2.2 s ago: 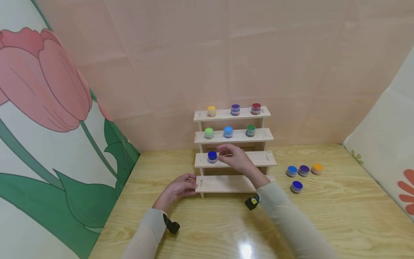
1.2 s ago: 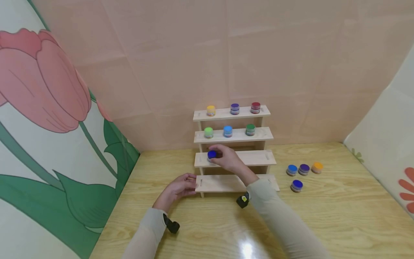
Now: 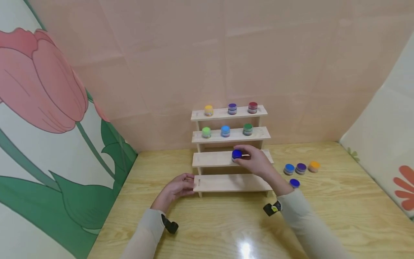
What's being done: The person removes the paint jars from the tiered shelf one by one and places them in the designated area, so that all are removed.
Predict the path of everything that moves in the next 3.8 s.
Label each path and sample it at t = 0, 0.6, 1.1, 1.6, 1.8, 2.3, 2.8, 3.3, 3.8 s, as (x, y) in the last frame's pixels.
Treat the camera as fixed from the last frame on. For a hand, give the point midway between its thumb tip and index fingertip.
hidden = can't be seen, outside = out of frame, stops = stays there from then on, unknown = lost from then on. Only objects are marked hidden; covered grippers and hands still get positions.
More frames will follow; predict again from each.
dark blue paint jar: (237, 155) (257, 158) (274, 161) (293, 165) (299, 167) (306, 171) (310, 176) (310, 179) (308, 180)
right hand: (242, 154) (262, 157) (280, 159) (298, 162) (304, 165) (312, 170) (315, 174) stops

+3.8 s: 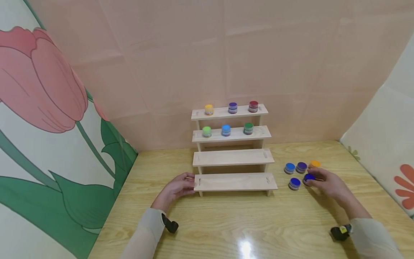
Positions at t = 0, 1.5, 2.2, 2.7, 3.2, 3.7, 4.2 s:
dark green paint jar: (248, 128) (248, 128) (248, 128) (248, 129) (248, 128) (252, 129) (265, 132)
right hand: (315, 176) (272, 129) (259, 124) (255, 125) (254, 127) (257, 126) (269, 131)

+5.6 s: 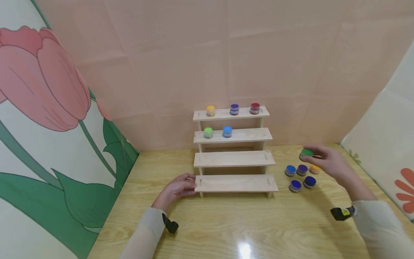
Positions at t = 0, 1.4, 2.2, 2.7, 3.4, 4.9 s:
dark green paint jar: (307, 155) (325, 174) (324, 178) stops
right hand: (312, 153) (330, 172) (329, 176) (329, 176) (320, 151) (259, 131)

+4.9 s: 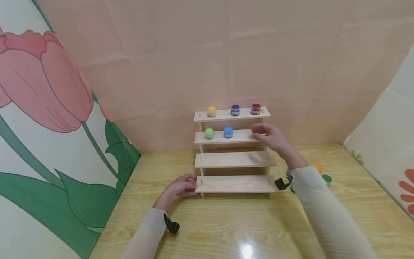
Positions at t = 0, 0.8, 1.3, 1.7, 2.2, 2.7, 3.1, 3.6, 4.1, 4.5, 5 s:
light blue paint jar: (228, 132) (228, 132) (228, 132) (227, 133) (237, 133) (256, 136) (269, 145) (286, 157) (299, 171) (303, 183) (303, 196)
right hand: (259, 132) (243, 128) (236, 129) (233, 130) (242, 131) (261, 135) (275, 143) (292, 155) (306, 169) (310, 181) (309, 194)

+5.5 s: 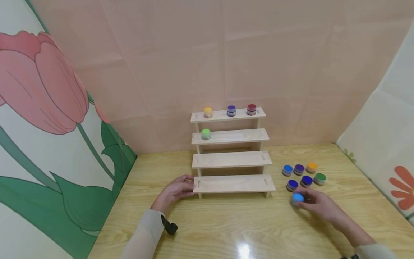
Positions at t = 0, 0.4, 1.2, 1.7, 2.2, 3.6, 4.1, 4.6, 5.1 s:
light green paint jar: (206, 134) (206, 134) (206, 134) (206, 134) (206, 134) (205, 134) (206, 134) (219, 135) (239, 141)
right hand: (302, 198) (302, 200) (293, 176) (266, 153) (246, 141) (213, 131) (212, 132) (224, 134) (244, 140)

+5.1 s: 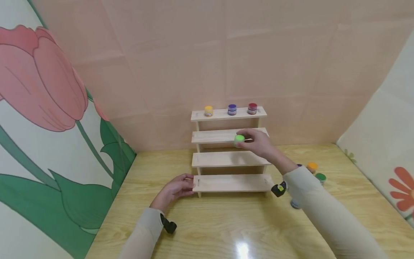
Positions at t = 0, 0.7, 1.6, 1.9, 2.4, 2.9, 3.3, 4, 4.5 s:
light green paint jar: (239, 140) (265, 153) (297, 168) (306, 175) (316, 186) (315, 193) (313, 195) stops
right hand: (244, 139) (270, 151) (302, 167) (311, 173) (322, 184) (321, 191) (319, 194) (321, 184) (311, 152)

